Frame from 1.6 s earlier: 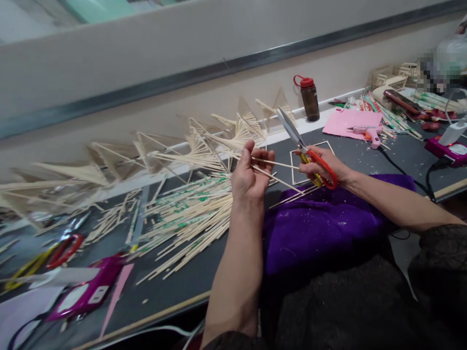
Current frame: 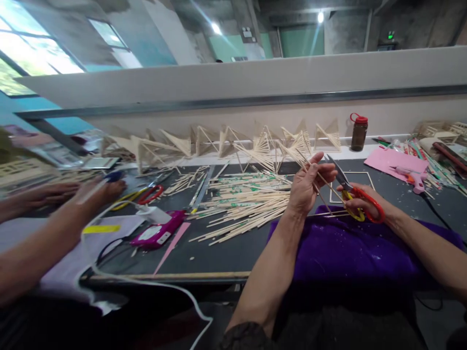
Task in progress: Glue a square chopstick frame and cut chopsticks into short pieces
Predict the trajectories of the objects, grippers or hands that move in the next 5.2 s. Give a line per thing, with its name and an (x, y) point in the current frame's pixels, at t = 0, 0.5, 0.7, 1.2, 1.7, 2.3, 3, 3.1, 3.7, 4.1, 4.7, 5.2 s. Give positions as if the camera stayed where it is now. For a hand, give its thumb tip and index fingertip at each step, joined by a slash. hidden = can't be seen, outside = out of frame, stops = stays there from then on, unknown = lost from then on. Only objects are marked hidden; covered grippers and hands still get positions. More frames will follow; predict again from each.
scissors with red and yellow handles: (352, 193) (352, 191) (363, 178) (390, 160) (422, 155) (395, 167) (373, 175) (373, 175) (370, 174) (367, 174) (366, 177) (371, 169)
small bunch of wooden chopsticks: (314, 182) (315, 182) (329, 169) (359, 182) (351, 174) (342, 176) (307, 162) (308, 165) (319, 175) (313, 174) (311, 176) (331, 198)
left hand: (318, 162)/(321, 152) (320, 160)/(326, 159) (342, 166)/(346, 167) (361, 186)/(364, 195) (344, 181)/(345, 180) (349, 180)/(350, 164) (306, 138)/(312, 157) (313, 146)/(315, 166) (331, 157)/(336, 169) (316, 150)/(320, 169) (324, 157)/(325, 176) (352, 176)/(337, 197)
right hand: (346, 204)/(337, 190) (344, 202)/(339, 188) (351, 191)/(349, 175) (379, 171)/(372, 154) (404, 153)/(410, 146) (380, 163)/(387, 161) (363, 169)/(365, 170) (363, 170)/(364, 171) (360, 173)/(360, 172) (358, 174)/(358, 173) (358, 175)/(357, 174) (359, 180)/(360, 167)

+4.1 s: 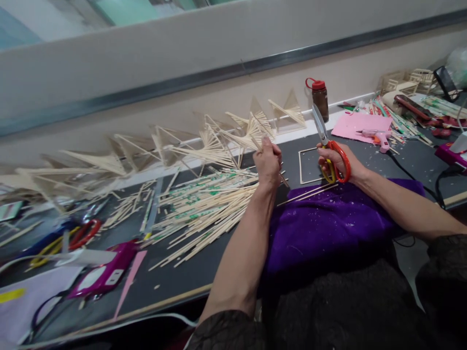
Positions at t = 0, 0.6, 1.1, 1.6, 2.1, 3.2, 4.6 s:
scissors with red and yellow handles: (328, 147) (327, 150) (327, 141) (330, 138) (334, 133) (313, 166) (319, 167)
small bunch of wooden chopsticks: (269, 160) (265, 163) (287, 185) (313, 196) (309, 194) (281, 168) (266, 154)
left hand: (264, 131)/(277, 153) (273, 138)/(283, 160) (304, 154)/(296, 181) (338, 177)/(322, 194) (327, 161)/(329, 173) (286, 162)/(291, 164) (266, 147)/(274, 155)
right hand: (317, 149)/(319, 148) (317, 150)/(318, 149) (316, 156)/(317, 140) (321, 161)/(314, 140) (324, 156)/(319, 136) (309, 184)/(301, 150) (310, 179)/(305, 153)

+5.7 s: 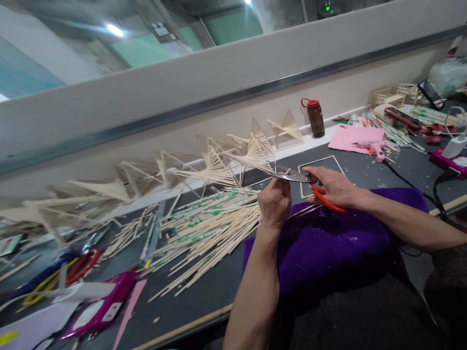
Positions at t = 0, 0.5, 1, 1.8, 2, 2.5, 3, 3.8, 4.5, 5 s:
left hand: (286, 179)/(288, 175) (287, 179)/(288, 177) (291, 180)/(293, 177) (295, 180)/(298, 180) (296, 180)/(298, 181) (297, 180)/(299, 181) (296, 180)/(297, 180) (293, 179)/(296, 178) (295, 179)/(293, 182) (295, 180)/(294, 184)
right hand: (309, 202)/(302, 172) (308, 201)/(303, 171) (307, 204)/(302, 171) (312, 195)/(300, 175) (314, 193)/(301, 177) (316, 192)/(302, 178) (317, 191)/(303, 180) (315, 195)/(303, 181) (313, 196)/(303, 182) (312, 197)/(303, 182)

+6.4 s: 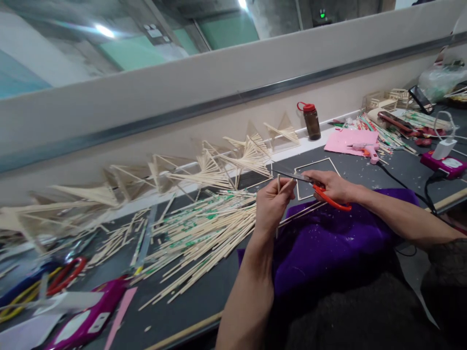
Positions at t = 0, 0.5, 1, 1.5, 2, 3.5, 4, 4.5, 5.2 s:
right hand: (316, 194)/(299, 183) (308, 197)/(298, 180) (307, 200)/(297, 178) (314, 196)/(301, 184) (310, 198)/(299, 180) (309, 200)/(298, 179) (311, 197)/(301, 185) (308, 201)/(299, 182) (313, 196)/(303, 185)

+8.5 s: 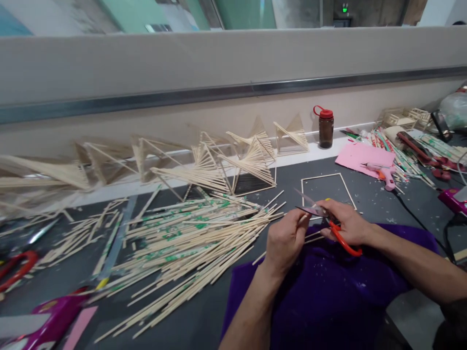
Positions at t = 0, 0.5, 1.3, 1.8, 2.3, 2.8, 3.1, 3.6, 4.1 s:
left hand: (307, 216)/(311, 215) (307, 216)/(310, 214) (309, 215)/(309, 215) (309, 216)/(308, 226) (308, 212)/(306, 212) (307, 213)/(308, 214) (308, 215)/(308, 220) (308, 214)/(307, 215) (308, 212)/(305, 214)

